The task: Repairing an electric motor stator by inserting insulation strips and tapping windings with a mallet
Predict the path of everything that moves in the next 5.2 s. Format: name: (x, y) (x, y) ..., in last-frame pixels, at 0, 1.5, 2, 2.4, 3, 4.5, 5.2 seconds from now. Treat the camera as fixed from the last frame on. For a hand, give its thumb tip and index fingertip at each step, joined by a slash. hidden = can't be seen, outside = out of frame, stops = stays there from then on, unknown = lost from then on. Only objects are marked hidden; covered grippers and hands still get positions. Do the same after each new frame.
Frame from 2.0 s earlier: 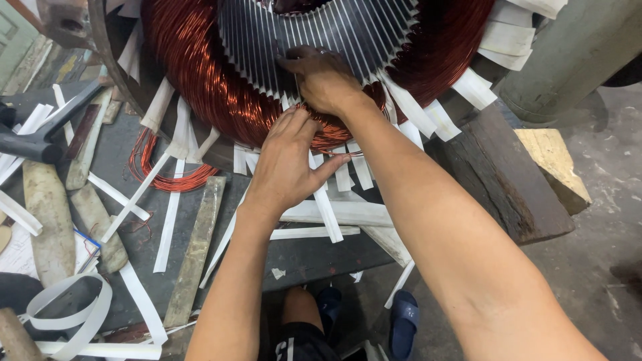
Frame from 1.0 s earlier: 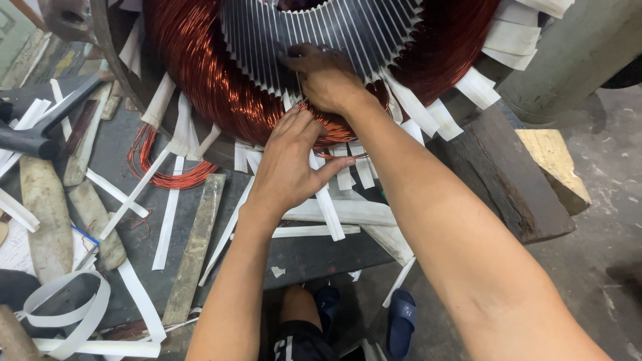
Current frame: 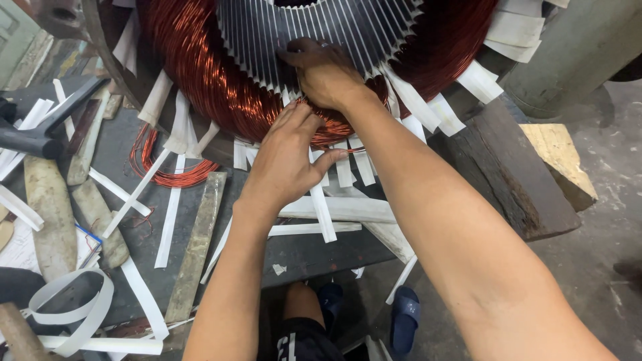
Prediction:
left hand: (350, 151)/(325, 127) (351, 151)/(323, 133) (353, 154)/(324, 136) (353, 156)/(325, 141) (351, 155)/(328, 128) stops
right hand: (290, 63)/(283, 49) (301, 68)/(274, 54) stops

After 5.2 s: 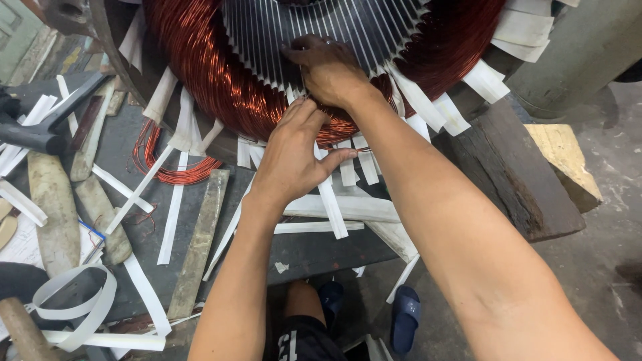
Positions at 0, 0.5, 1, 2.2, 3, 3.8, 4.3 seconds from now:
left hand: (360, 151)/(332, 129) (360, 151)/(331, 130) (362, 153)/(322, 145) (357, 155)/(329, 129) stops

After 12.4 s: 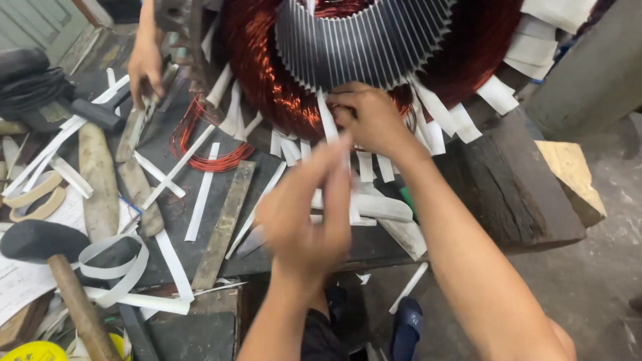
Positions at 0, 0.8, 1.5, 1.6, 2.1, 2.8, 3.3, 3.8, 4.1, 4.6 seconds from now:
white insulation strip: (336, 150) (343, 174) (349, 169) (349, 171) (351, 174) (345, 180) stops
left hand: (337, 182)/(349, 163) (347, 130)/(346, 121) (347, 128)/(342, 116) (347, 129)/(342, 117) (348, 128)/(340, 125) (347, 135)/(341, 132) (348, 134)/(344, 129) (347, 131)/(343, 119) stops
right hand: (343, 109)/(327, 99) (358, 138)/(357, 130) (352, 126)/(354, 127) (348, 114)/(348, 114) (335, 91)/(316, 84) (332, 96)/(315, 88) (354, 119)/(343, 110) (348, 128)/(345, 119) (349, 129)/(345, 107) (350, 132)/(343, 114)

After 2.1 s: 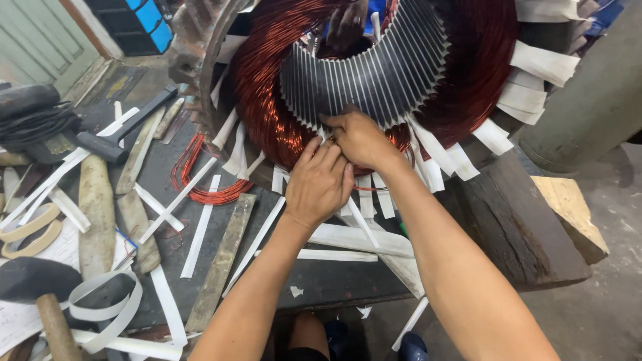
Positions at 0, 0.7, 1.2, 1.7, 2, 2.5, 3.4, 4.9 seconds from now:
right hand: (338, 127)/(320, 120) (336, 132)/(320, 124) (358, 156)/(347, 147) (352, 163)/(349, 154) (353, 164)/(349, 144) (354, 167)/(347, 150) (340, 141)/(326, 133) (356, 170)/(357, 164)

